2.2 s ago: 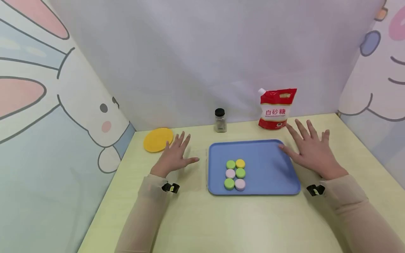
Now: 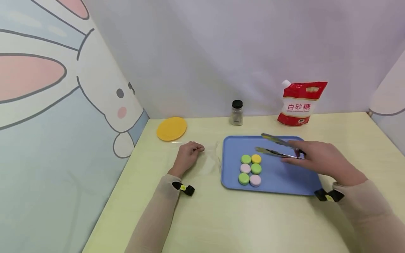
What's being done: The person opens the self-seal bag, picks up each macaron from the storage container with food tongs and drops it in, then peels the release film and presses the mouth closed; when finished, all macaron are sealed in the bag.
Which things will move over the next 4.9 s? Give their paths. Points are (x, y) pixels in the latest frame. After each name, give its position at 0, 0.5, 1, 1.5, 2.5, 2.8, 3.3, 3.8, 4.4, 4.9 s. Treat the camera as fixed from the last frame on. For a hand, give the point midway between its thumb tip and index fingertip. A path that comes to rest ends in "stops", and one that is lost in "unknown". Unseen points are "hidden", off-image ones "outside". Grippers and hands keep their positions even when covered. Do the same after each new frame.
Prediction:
metal food tongs: (282, 148) (263, 147) (264, 154) (260, 151) (241, 155) (239, 154) (227, 150) (225, 151) (245, 143) (280, 153)
clear self-seal bag: (208, 156) (208, 157) (209, 155) (209, 153) (224, 158) (223, 157) (215, 156) (211, 156) (212, 153) (214, 155)
green macaron: (246, 160) (246, 160) (246, 160) (243, 151) (224, 154) (222, 154) (213, 151) (211, 155) stops
left hand: (204, 150) (205, 153) (204, 151) (203, 148) (215, 150) (216, 151) (210, 149) stops
right hand: (290, 159) (269, 153) (270, 159) (267, 157) (248, 160) (245, 159) (234, 154) (228, 155) (253, 148) (289, 160)

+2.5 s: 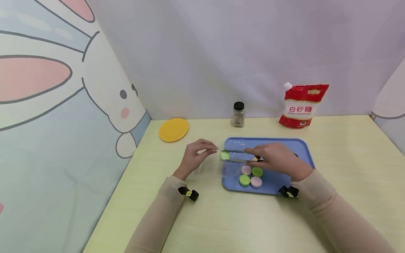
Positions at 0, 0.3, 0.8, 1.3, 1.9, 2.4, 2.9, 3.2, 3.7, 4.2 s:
metal food tongs: (242, 156) (240, 155) (228, 151) (225, 152) (246, 145) (281, 155) (278, 163) stops
clear self-seal bag: (225, 159) (224, 158) (216, 157) (212, 157) (213, 154) (215, 156) stops
green macaron: (225, 155) (223, 155) (214, 152) (212, 156) stops
right hand: (249, 162) (246, 160) (235, 156) (229, 156) (254, 150) (290, 162) (285, 169) (287, 172) stops

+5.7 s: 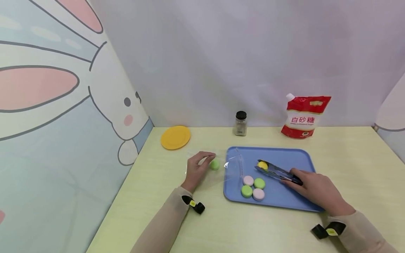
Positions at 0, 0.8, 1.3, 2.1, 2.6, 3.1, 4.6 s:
metal food tongs: (279, 174) (274, 158) (250, 163) (248, 157) (278, 168) (282, 182) (282, 180)
yellow macaron: (263, 166) (255, 152) (235, 160) (221, 166) stops
green macaron: (259, 183) (259, 183) (259, 183) (259, 183) (259, 183) (259, 183) (266, 169)
right hand: (292, 185) (285, 170) (261, 173) (259, 167) (293, 180) (296, 196) (297, 195)

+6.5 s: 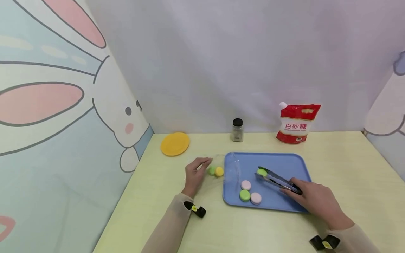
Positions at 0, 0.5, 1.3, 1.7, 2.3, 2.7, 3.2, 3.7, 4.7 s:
metal food tongs: (279, 182) (261, 174) (226, 171) (226, 171) (239, 170) (260, 176) (278, 188) (280, 197) (283, 191)
green macaron: (262, 172) (245, 168) (211, 170) (204, 181) stops
pale pink macaron: (256, 198) (256, 198) (256, 198) (256, 198) (256, 198) (256, 198) (256, 198) (256, 198) (261, 184)
right hand: (291, 195) (273, 186) (236, 180) (237, 179) (251, 181) (271, 190) (288, 202) (289, 209) (295, 202)

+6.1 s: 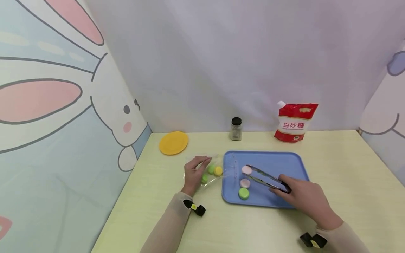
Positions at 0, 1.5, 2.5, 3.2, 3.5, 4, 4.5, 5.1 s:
metal food tongs: (267, 179) (227, 173) (226, 172) (238, 170) (253, 173) (266, 189) (273, 183) (276, 183)
pale pink macaron: (247, 169) (210, 170) (207, 179) stops
green macaron: (244, 193) (244, 193) (244, 193) (244, 193) (244, 193) (244, 193) (254, 179) (256, 179)
pale pink macaron: (245, 183) (245, 183) (245, 183) (245, 183) (245, 183) (245, 183) (247, 172) (248, 173)
right hand: (281, 194) (238, 182) (238, 181) (247, 180) (265, 184) (276, 198) (282, 193) (285, 192)

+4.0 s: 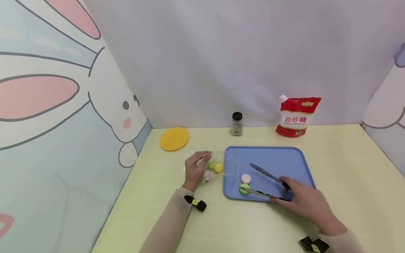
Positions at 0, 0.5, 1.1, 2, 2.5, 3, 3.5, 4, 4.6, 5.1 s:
metal food tongs: (268, 186) (274, 179) (277, 179) (278, 178) (277, 178) (276, 182) (277, 182) (277, 180) (262, 179) (241, 170)
green macaron: (244, 189) (255, 175) (257, 175) (257, 175) (257, 175) (257, 175) (262, 170) (263, 170) (247, 170) (228, 164)
pale pink macaron: (246, 179) (248, 168) stops
right hand: (277, 194) (283, 189) (286, 188) (287, 188) (287, 188) (288, 192) (288, 198) (287, 195) (275, 195) (252, 182)

